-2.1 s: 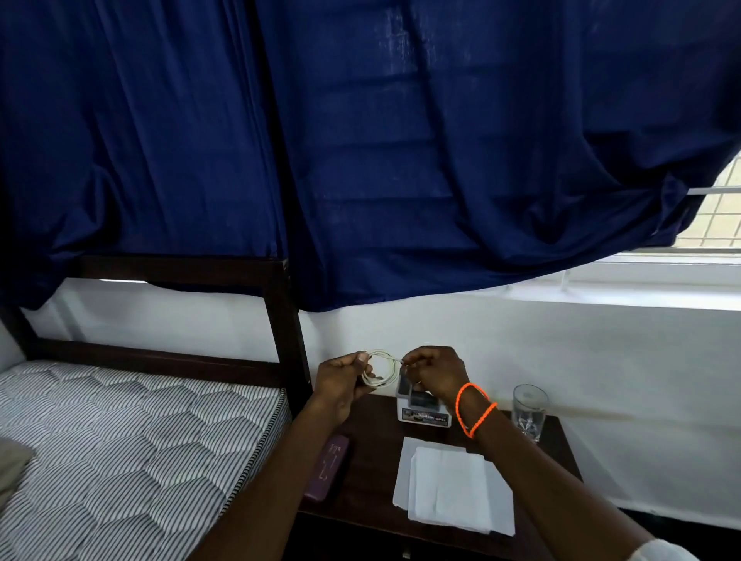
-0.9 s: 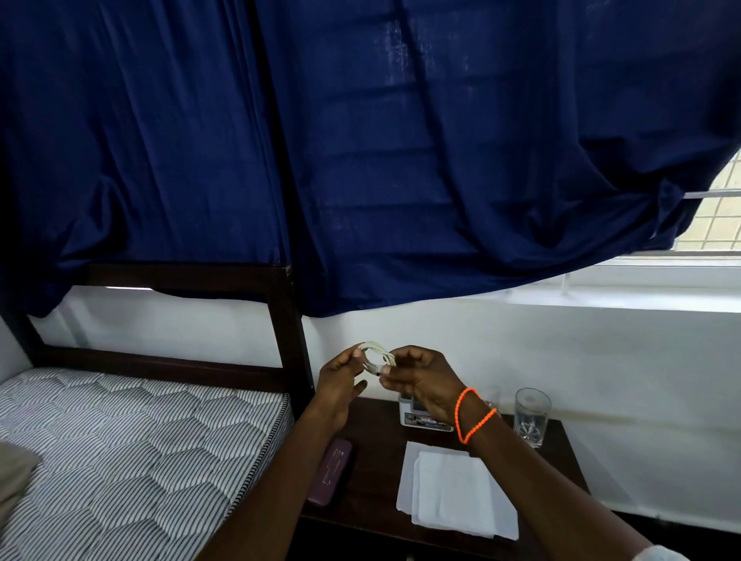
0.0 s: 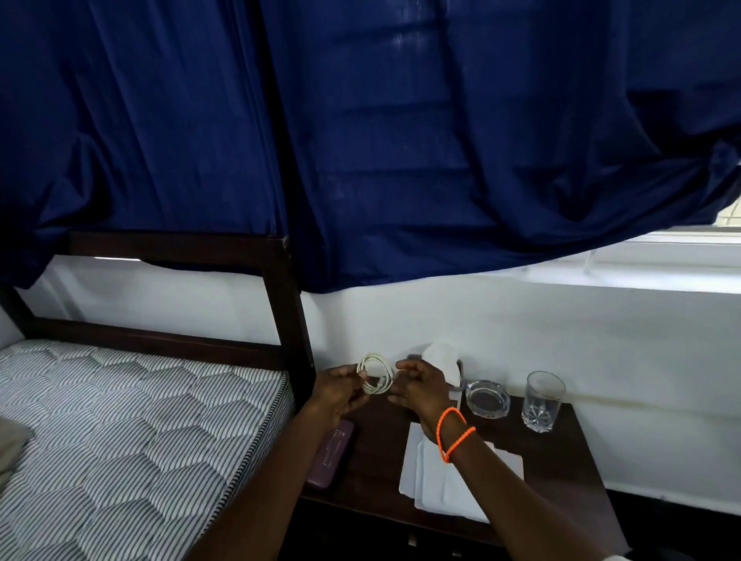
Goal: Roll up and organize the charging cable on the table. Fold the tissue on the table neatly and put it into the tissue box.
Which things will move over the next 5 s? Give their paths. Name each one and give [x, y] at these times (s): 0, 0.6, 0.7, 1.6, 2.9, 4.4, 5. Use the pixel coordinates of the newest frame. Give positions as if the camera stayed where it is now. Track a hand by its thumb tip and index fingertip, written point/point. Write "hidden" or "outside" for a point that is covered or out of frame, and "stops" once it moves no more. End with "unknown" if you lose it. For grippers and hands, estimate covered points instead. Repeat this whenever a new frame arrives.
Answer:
coiled white charging cable: [375, 374] [370, 385] [369, 386] [370, 383] [372, 393] stops
stack of white tissues: [452, 481] [452, 481] [452, 481] [452, 481] [462, 473] [464, 456] [456, 457]
left hand: [367, 375]/[367, 370] [364, 388]/[362, 385] [361, 389]/[361, 385] [386, 393]/[387, 392] [448, 468]/[413, 442] [447, 449]/[447, 446] [441, 448]/[440, 447]
right hand: [400, 386]/[396, 373] [378, 398]/[371, 393] [375, 400]/[367, 394] [412, 414]/[407, 402] [499, 497]/[498, 470] [483, 456]/[490, 457] [479, 459]/[489, 462]

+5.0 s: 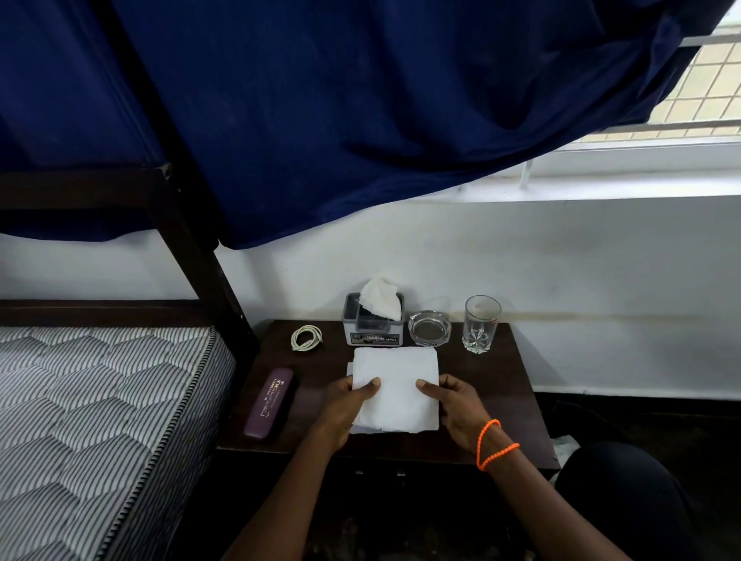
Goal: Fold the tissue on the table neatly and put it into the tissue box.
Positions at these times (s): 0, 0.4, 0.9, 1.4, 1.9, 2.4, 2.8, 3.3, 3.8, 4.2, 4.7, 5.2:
stack of white tissues: [396, 389] [400, 393] [401, 395] [395, 359] [404, 391] [412, 391] [392, 391] [382, 397] [379, 403] [396, 378] [390, 382] [390, 382]
left hand: [379, 383]/[380, 382] [372, 374]/[383, 380] [380, 391]/[379, 384] [376, 371]/[374, 359] [387, 380]/[381, 361] [397, 396]/[396, 389] [375, 396]/[369, 398] [377, 391]/[357, 387] [369, 396]/[358, 398] [379, 380]/[376, 381] [375, 380]/[372, 372] [385, 378]/[376, 367]
right hand: [415, 388]/[425, 389] [415, 392]/[419, 387] [414, 390]/[413, 387] [414, 375]/[415, 361] [416, 383]/[415, 372] [423, 380]/[422, 375] [414, 401]/[420, 393] [399, 409]/[413, 384] [399, 413]/[405, 390] [410, 380]/[411, 368] [407, 384]/[410, 367] [406, 387]/[408, 370]

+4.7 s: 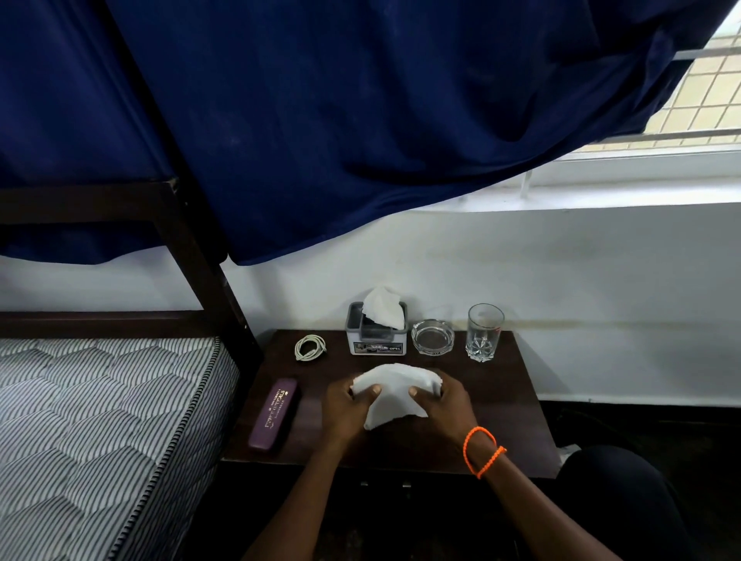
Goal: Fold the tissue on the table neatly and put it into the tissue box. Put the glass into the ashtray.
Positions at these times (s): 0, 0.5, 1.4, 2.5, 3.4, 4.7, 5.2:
stack of white tissues: [395, 391] [395, 391] [392, 390] [358, 308] [352, 293] [354, 300] [354, 300]
clear drinking glass: [484, 332] [484, 332] [484, 332] [484, 332] [484, 332] [484, 330] [478, 314]
left hand: [379, 389]/[376, 381] [390, 387]/[381, 377] [381, 394]/[370, 380] [345, 305]/[334, 322] [350, 289]/[344, 304] [473, 347]/[472, 330] [471, 327]/[463, 308]
right hand: [412, 393]/[414, 377] [410, 396]/[412, 379] [414, 396]/[418, 394] [370, 318]/[375, 315] [356, 310]/[363, 309] [476, 350]/[495, 335] [470, 335]/[484, 312]

